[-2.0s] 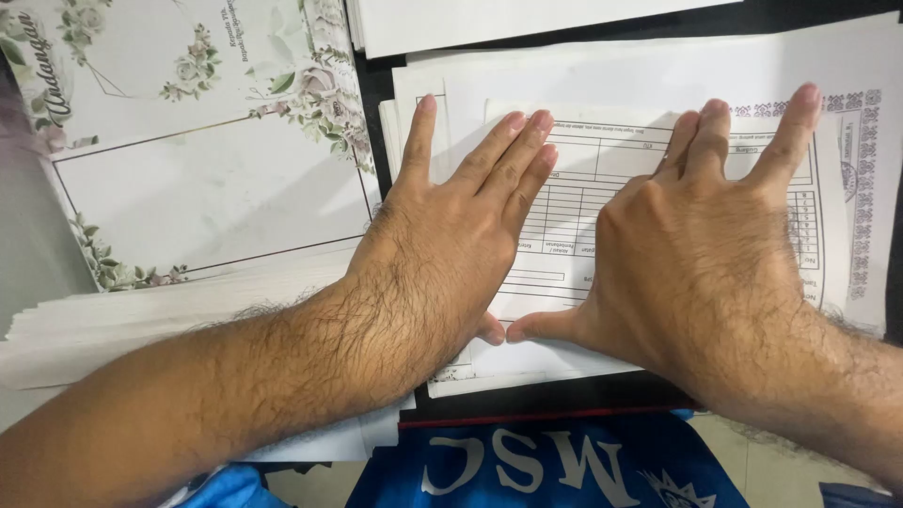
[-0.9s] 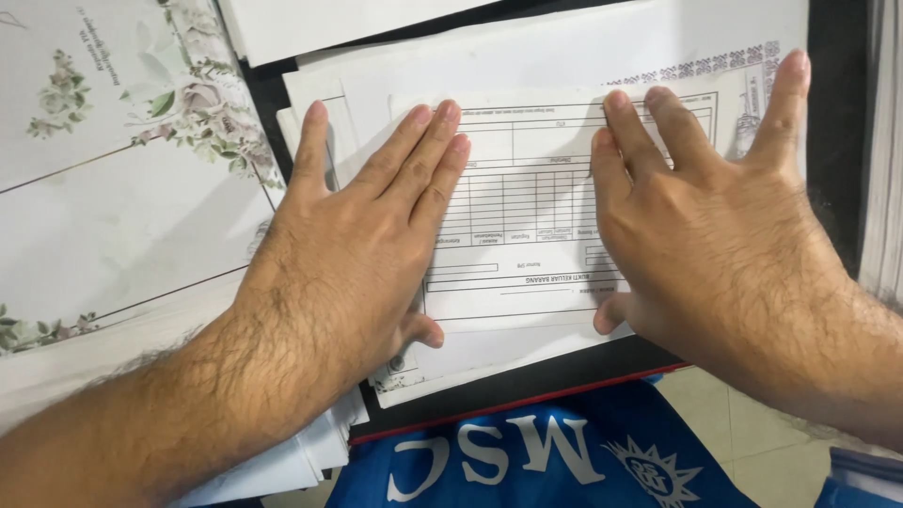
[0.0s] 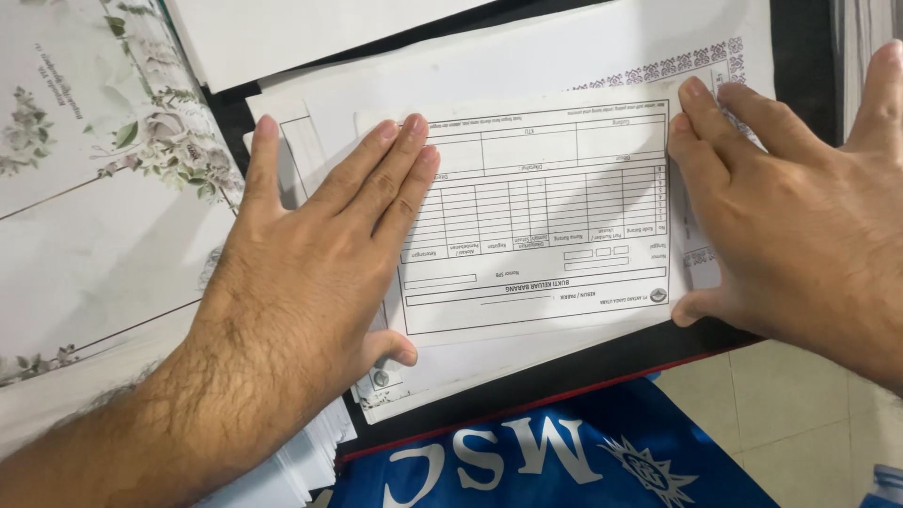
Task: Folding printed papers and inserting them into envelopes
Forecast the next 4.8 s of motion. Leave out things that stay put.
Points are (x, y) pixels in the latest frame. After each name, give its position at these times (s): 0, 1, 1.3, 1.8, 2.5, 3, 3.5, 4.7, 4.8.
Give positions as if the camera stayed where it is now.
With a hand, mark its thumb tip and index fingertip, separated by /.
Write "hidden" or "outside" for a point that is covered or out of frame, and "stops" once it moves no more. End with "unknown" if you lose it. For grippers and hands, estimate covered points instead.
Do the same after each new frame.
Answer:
white printed form sheet: (525, 219) (519, 217) (533, 214) (530, 222) (532, 217) (538, 228) (542, 200) (539, 167) (530, 164)
left hand: (413, 359)/(429, 146) (413, 355)/(431, 130) (460, 347)/(430, 130) (460, 362)/(504, 140) (411, 378)/(482, 142) (467, 255)/(471, 92) (471, 239)/(494, 116) (463, 169)/(484, 160) (431, 166)/(475, 180)
right hand: (681, 322)/(682, 107) (577, 341)/(588, 86) (605, 339)/(615, 85) (614, 345)/(599, 111) (665, 330)/(652, 110) (658, 310)/(663, 97) (535, 206)/(564, 105) (582, 159)/(647, 35) (613, 134)/(685, 26)

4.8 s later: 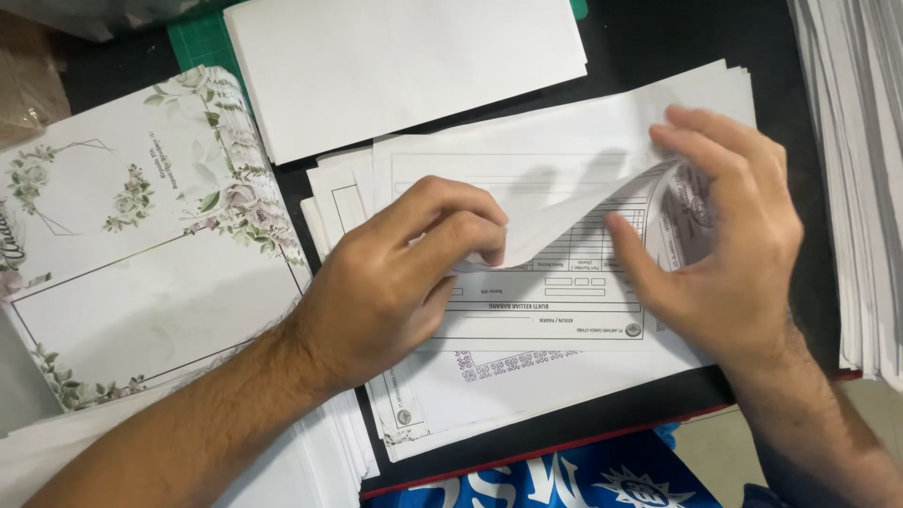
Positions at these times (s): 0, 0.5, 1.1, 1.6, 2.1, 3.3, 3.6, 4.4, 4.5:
white printed form sheet: (536, 237) (524, 245) (513, 243) stops
left hand: (453, 237)/(489, 253) (500, 249)/(483, 276) (490, 362)/(543, 280) (521, 308)/(537, 302) (526, 338)/(539, 324) (535, 349)/(537, 333) (533, 348)/(535, 331) (420, 290)/(421, 299) (451, 288)/(391, 304)
right hand: (610, 210)/(664, 130) (626, 294)/(624, 269) (593, 290)/(598, 264) (596, 339)/(574, 260) (595, 345)/(566, 257) (609, 367)/(570, 263) (610, 369)/(566, 258) (605, 362)/(545, 303) (599, 359)/(545, 304)

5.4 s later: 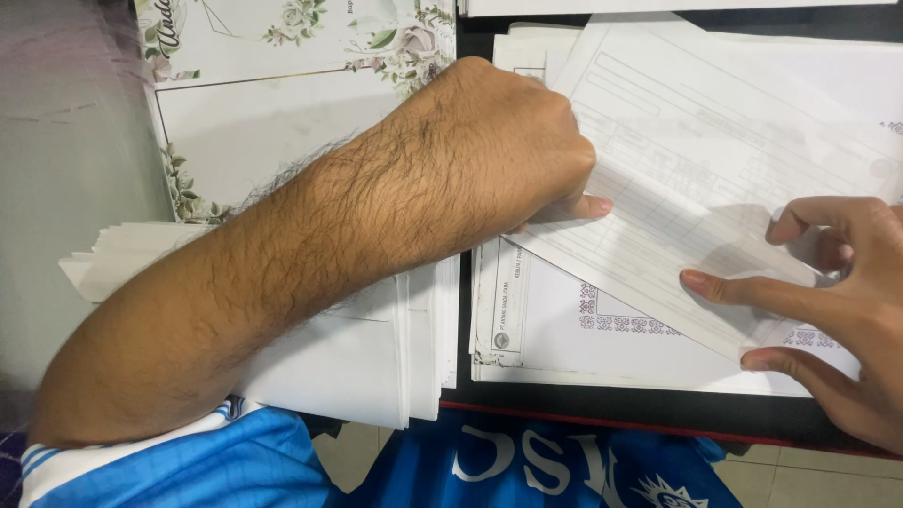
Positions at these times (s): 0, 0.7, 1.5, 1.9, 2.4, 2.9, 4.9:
left hand: (602, 211)/(498, 200) (494, 215)/(537, 220) (514, 227)/(519, 234) (505, 233)/(513, 243) (503, 217)/(502, 209) (462, 217)/(500, 201) (463, 214)/(542, 147)
right hand: (737, 351)/(701, 274) (752, 347)/(671, 236) (756, 334)/(580, 242) (766, 316)/(571, 235) (753, 326)/(569, 227) (759, 332)/(566, 226) (790, 382)/(810, 275)

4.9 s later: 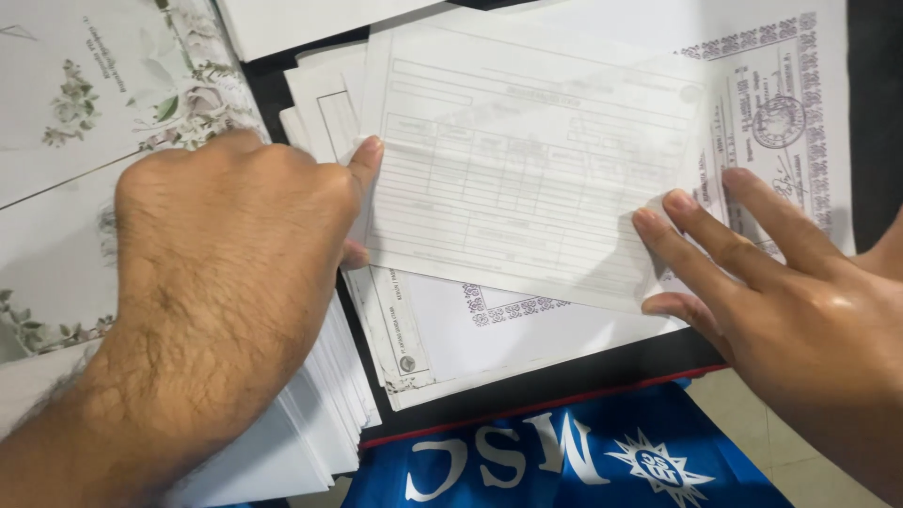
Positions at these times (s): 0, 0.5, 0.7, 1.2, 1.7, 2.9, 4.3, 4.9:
white printed form sheet: (533, 169) (520, 158) (513, 145) (531, 154) (536, 160) (528, 157) (622, 194) (537, 198)
left hand: (311, 258)/(370, 167) (338, 237)/(353, 175) (306, 237)/(339, 201) (345, 272)/(357, 141) (366, 262)/(381, 135) (472, 289)/(474, 73) (535, 231)/(531, 160) (447, 134)/(457, 97)
right hand: (670, 319)/(651, 216) (420, 266)/(414, 148) (392, 272)/(392, 145) (455, 285)/(457, 151) (619, 306)/(642, 182) (561, 296)/(616, 133) (769, 174)/(791, 93) (665, 190)/(646, 137)

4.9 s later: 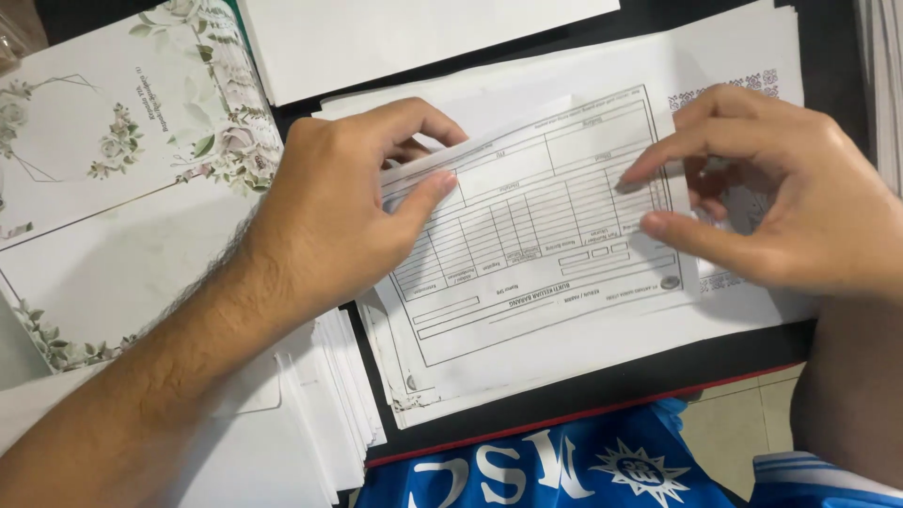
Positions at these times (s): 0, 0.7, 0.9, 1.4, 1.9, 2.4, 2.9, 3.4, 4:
white printed form sheet: (533, 233) (534, 161) (550, 210) (534, 236) (539, 218) (552, 206) (563, 207) stops
left hand: (453, 176)/(462, 145) (418, 124)/(435, 89) (439, 179)/(456, 146) (445, 234)/(472, 203) (499, 236)/(534, 142) (489, 208)/(551, 118) (490, 204)/(555, 127) (497, 203)/(558, 132) (499, 202)/(560, 133)
right hand: (649, 227)/(631, 179) (690, 251)/(635, 219) (704, 239)/(654, 223) (672, 171)/(649, 165) (647, 156)/(666, 97) (648, 142)/(644, 121) (656, 146)/(648, 122) (654, 147)/(649, 118) (655, 147)/(651, 111)

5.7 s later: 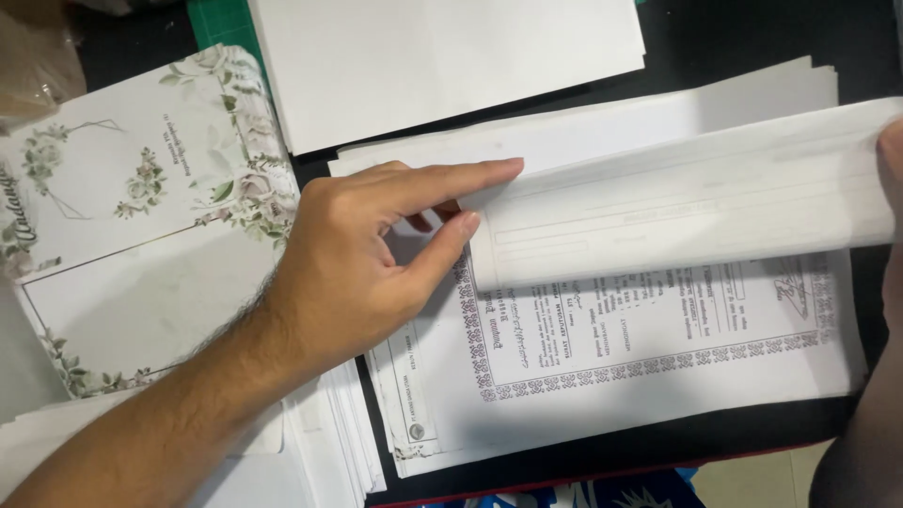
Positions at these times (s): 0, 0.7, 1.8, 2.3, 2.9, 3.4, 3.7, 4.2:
white printed form sheet: (691, 200) (677, 212) (596, 222) (588, 228) (577, 220) (565, 218) (563, 221) (554, 229)
left hand: (471, 218)/(505, 166) (457, 211)/(499, 173) (418, 202)/(481, 163) (448, 224)/(482, 203) (479, 239)/(473, 197) (447, 262)/(483, 207) (439, 276)/(483, 214) (459, 269)/(483, 239)

